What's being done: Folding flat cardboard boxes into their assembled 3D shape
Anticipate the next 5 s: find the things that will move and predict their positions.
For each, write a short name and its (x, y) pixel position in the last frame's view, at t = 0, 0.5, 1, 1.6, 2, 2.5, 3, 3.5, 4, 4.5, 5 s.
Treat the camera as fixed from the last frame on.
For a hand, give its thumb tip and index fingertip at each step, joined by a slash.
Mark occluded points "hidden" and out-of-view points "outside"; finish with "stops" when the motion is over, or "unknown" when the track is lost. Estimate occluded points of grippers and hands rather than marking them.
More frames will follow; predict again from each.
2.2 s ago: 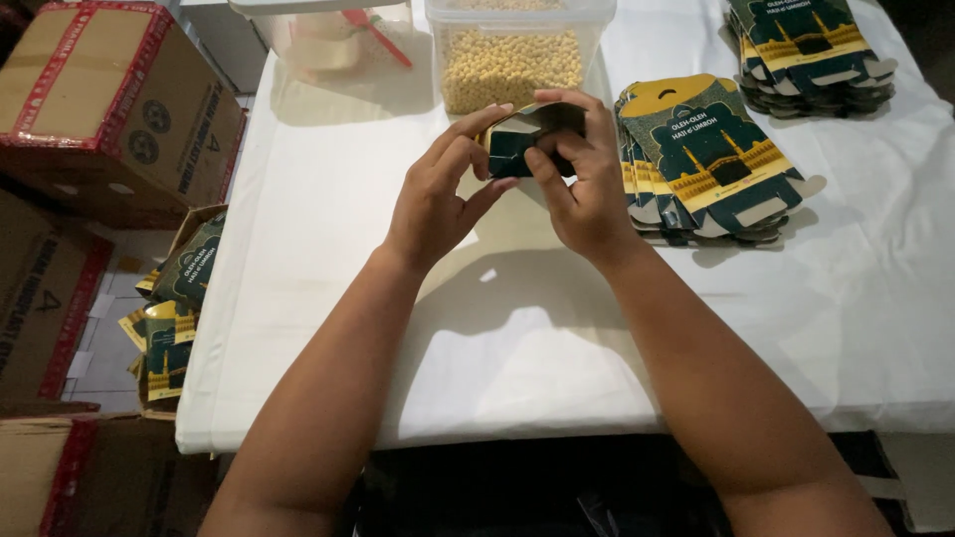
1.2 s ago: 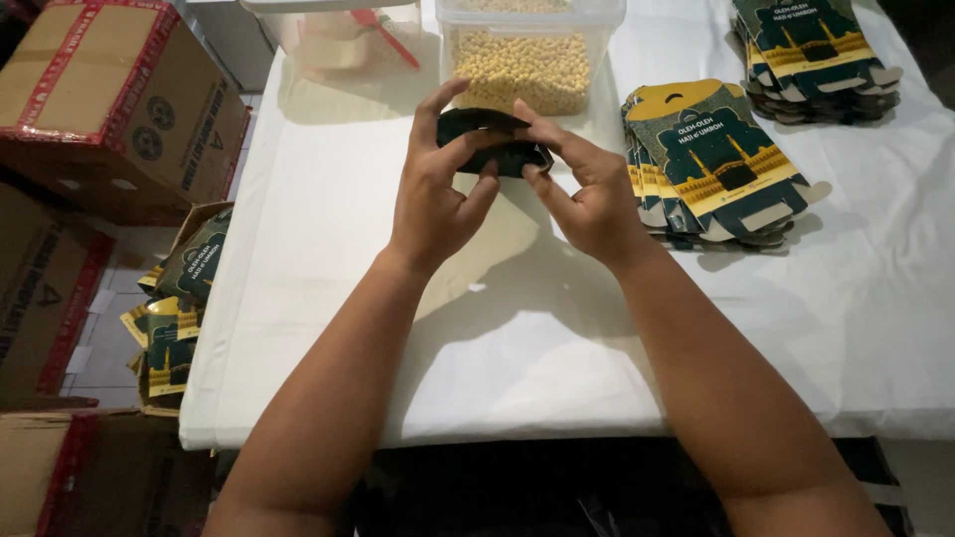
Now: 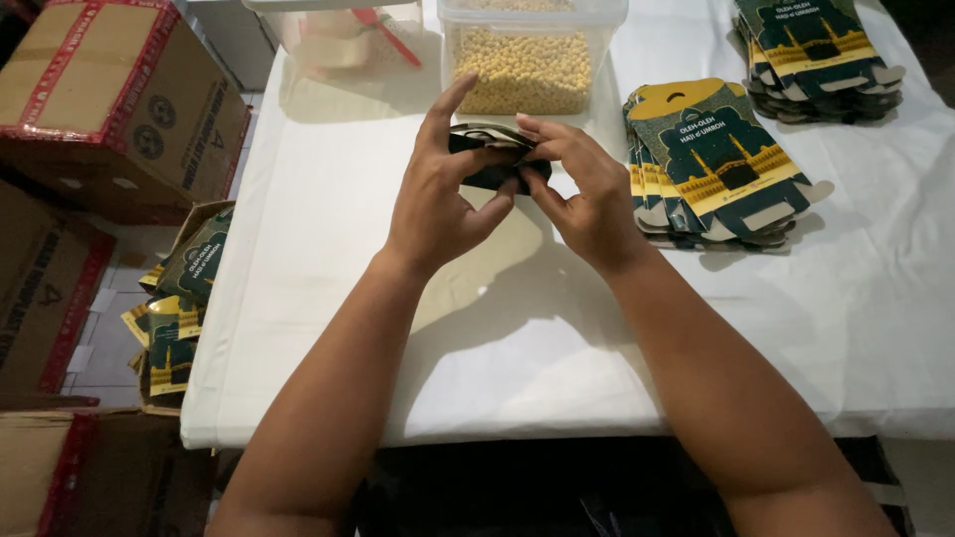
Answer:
green and yellow cardboard gift box: (497, 157) (494, 150) (490, 142) (504, 129) (503, 129) (505, 145) (532, 165) (516, 149) (533, 155) (537, 132) (515, 155)
left hand: (507, 180)/(523, 156) (510, 172)/(508, 168) (497, 152)/(498, 135) (476, 139)/(458, 103) (475, 142)/(467, 132) (477, 150)/(439, 109) (533, 220)/(521, 164) (531, 197)/(499, 156) (534, 199)/(502, 162) (535, 199)/(527, 132) (493, 176)/(475, 131)
right hand: (526, 165)/(523, 157) (523, 181)/(526, 125) (524, 165)/(529, 142) (548, 151)/(554, 127) (546, 153)/(548, 132) (500, 208)/(532, 151) (577, 176)/(553, 131) (536, 179)/(559, 182) (550, 160)/(580, 141) (510, 184)/(586, 88) (530, 185)/(563, 114)

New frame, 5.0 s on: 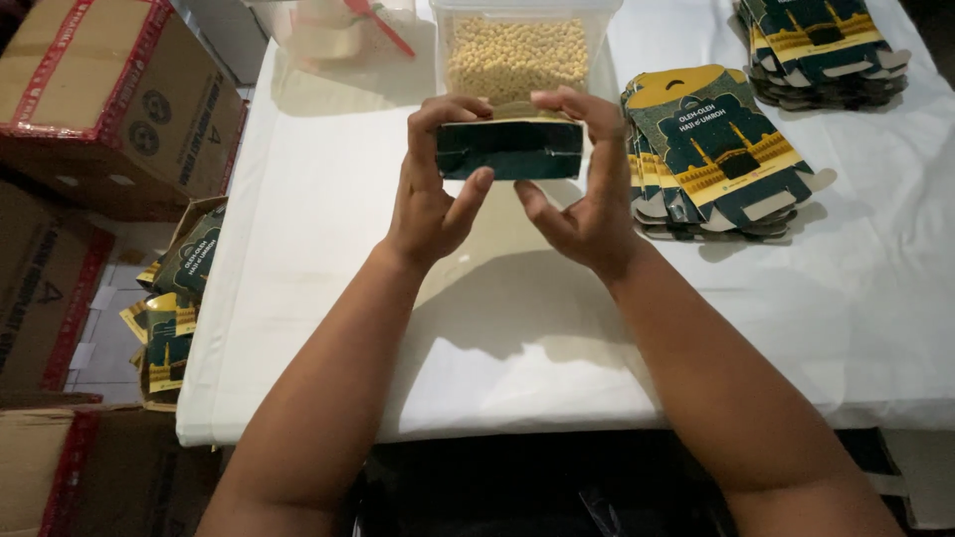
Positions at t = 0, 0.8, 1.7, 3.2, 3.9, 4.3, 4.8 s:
green and yellow cardboard gift box: (509, 145) (510, 153) (494, 72) (516, 141) (502, 160) (502, 152) (497, 151)
left hand: (486, 168)/(467, 121) (503, 197)/(471, 131) (426, 107)/(405, 75) (511, 189)/(480, 83) (490, 194)/(481, 90) (459, 170)/(486, 105) (448, 151)/(478, 110)
right hand: (525, 176)/(557, 102) (524, 195)/(550, 136) (534, 139)/(583, 81) (610, 123)/(610, 122) (565, 157)/(559, 151) (511, 175)/(508, 155) (522, 163)/(538, 120)

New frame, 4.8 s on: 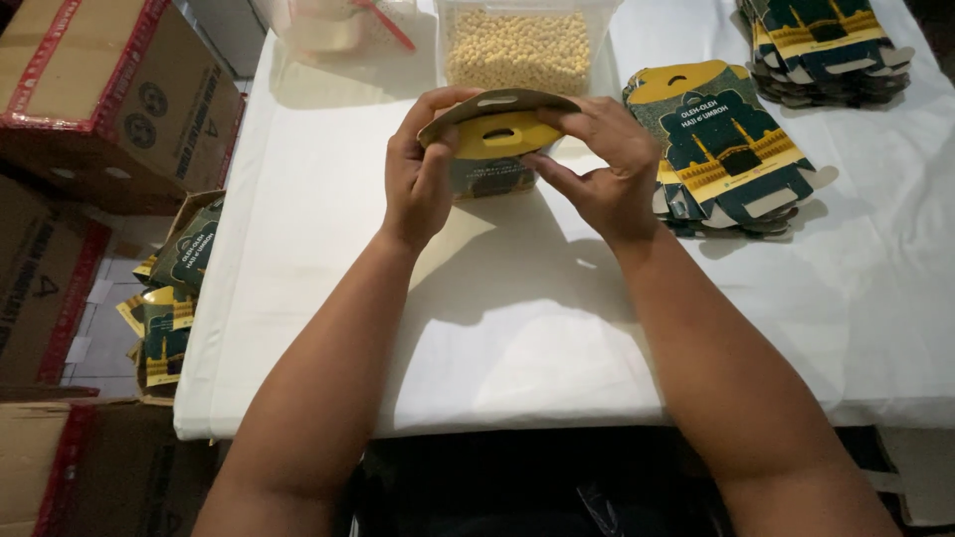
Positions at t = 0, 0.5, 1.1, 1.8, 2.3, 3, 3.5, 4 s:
green and yellow cardboard gift box: (497, 143) (495, 141) (495, 154) (500, 151) (499, 148) (136, 162) hidden hidden
left hand: (448, 143)/(478, 102) (441, 118)/(452, 94) (446, 124)/(452, 144) (457, 122)/(449, 95) (500, 189)/(487, 126) (65, 214)/(57, 200) (71, 225)/(91, 201) (499, 154)/(501, 135)
right hand: (522, 155)/(539, 112) (520, 158)/(576, 85) (486, 179)/(520, 121) (547, 129)/(548, 126) (544, 146)/(525, 113) (486, 219)/(477, 189) (488, 221)/(481, 196) (522, 149)/(509, 162)

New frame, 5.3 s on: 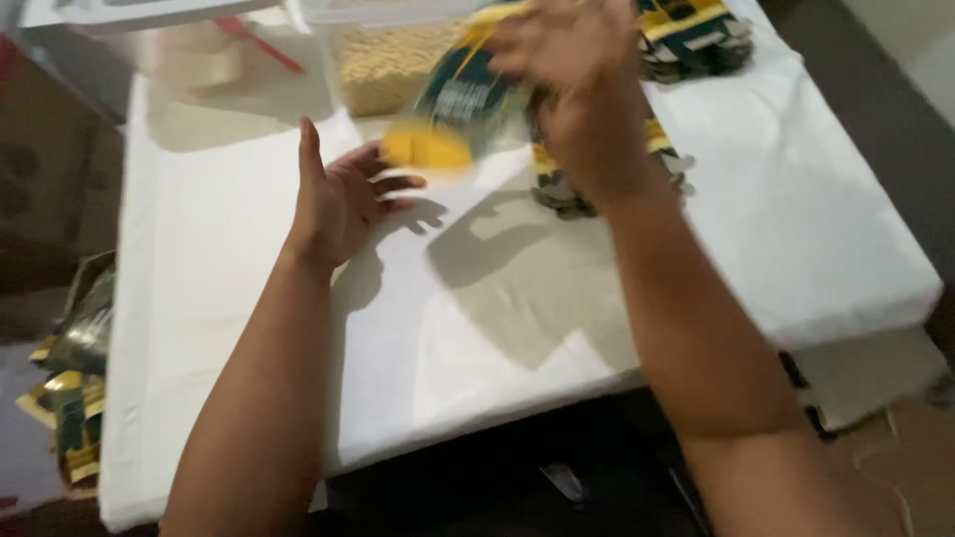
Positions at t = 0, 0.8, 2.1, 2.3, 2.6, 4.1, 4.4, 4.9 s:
green and yellow cardboard gift box: (470, 87) (404, 125) (399, 148) (393, 149) (388, 140) (393, 137) (410, 119) (421, 127)
left hand: (303, 123)/(386, 155) (412, 179)/(357, 121) (384, 168)/(373, 140) (388, 163)/(366, 105) (430, 210)/(424, 150) (364, 179)/(288, 91) (379, 166)/(333, 111) (442, 189)/(426, 148)
right hand: (545, 77)/(489, 64) (473, 144)/(453, 96) (473, 144)/(444, 119) (468, 173)/(472, 132) (432, 201)/(450, 148) (412, 230)/(455, 154) (474, 170)/(481, 98) (457, 171)/(439, 148)

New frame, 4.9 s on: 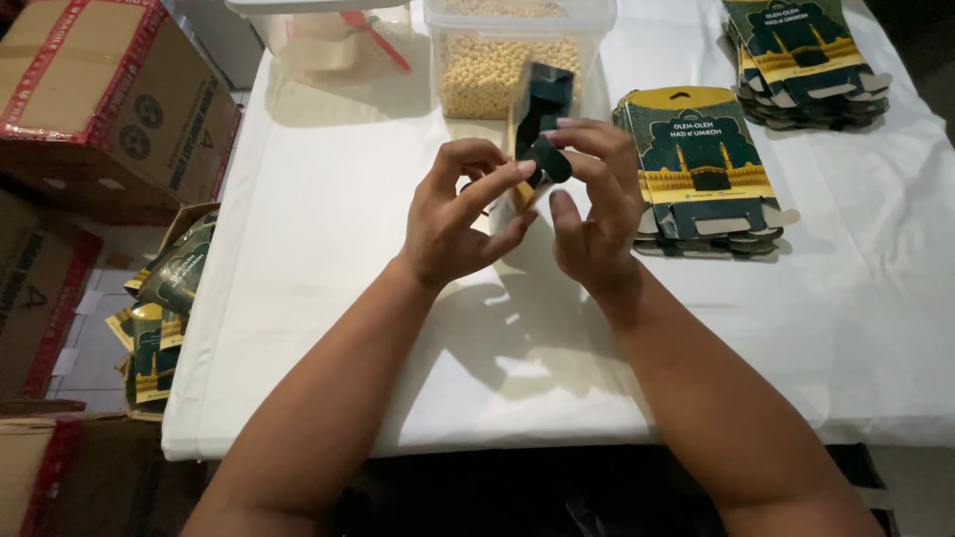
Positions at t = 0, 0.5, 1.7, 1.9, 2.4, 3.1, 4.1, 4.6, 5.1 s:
green and yellow cardboard gift box: (537, 142) (519, 144) (512, 148) (529, 159) (537, 158) (523, 148) (502, 159) (491, 146) (502, 134)
left hand: (532, 203)/(529, 161) (522, 200)/(528, 181) (477, 172)/(464, 152) (498, 180)/(497, 161) (524, 189)/(506, 158) (500, 178)/(507, 152) (510, 181)/(510, 169) (493, 157)/(493, 149) (468, 151)/(453, 130)
right hand: (557, 189)/(541, 164) (537, 187)/(546, 181) (569, 161)/(560, 140) (524, 172)/(530, 149) (531, 163)/(532, 162) (582, 168)/(538, 120) (526, 167)/(520, 148) (515, 170)/(524, 135) (540, 158)/(550, 124)

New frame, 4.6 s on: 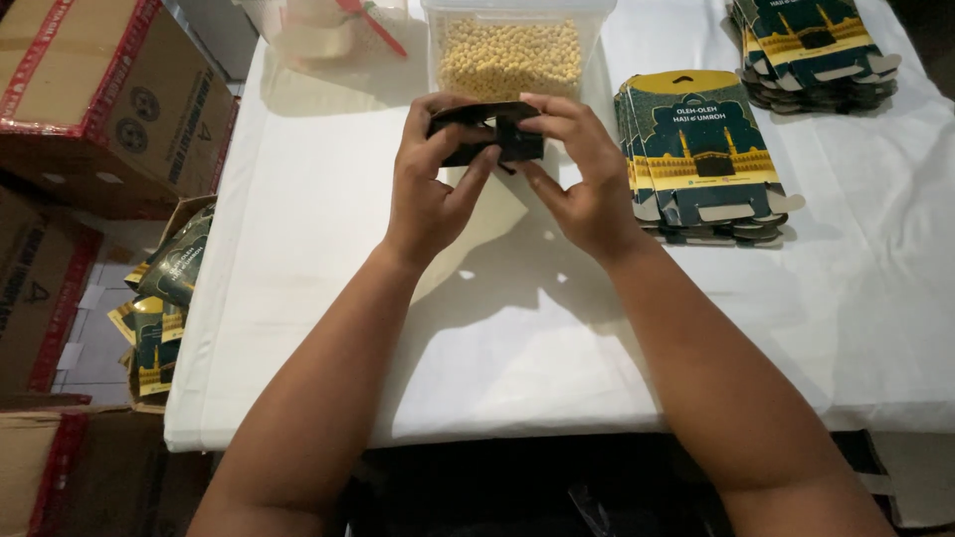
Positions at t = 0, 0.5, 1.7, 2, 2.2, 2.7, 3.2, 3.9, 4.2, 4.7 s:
green and yellow cardboard gift box: (489, 134) (500, 121) (526, 154) (519, 149) (519, 151) (522, 122) (512, 157) (513, 139) (530, 91) (537, 96)
left hand: (491, 145)/(492, 138) (466, 139)/(450, 117) (527, 211)/(505, 170) (519, 197)/(489, 160) (518, 199)/(493, 159) (516, 198)/(495, 116) (504, 211)/(480, 139) (509, 181)/(476, 121) (463, 131)/(430, 83) (475, 137)/(397, 59)
right hand: (514, 158)/(523, 123) (540, 146)/(549, 110) (540, 169)/(577, 99) (537, 163)/(547, 102) (537, 166)/(545, 102) (526, 162)/(561, 96) (505, 206)/(545, 109) (510, 186)/(572, 113) (561, 128)/(675, 58) (563, 126)/(655, 52)

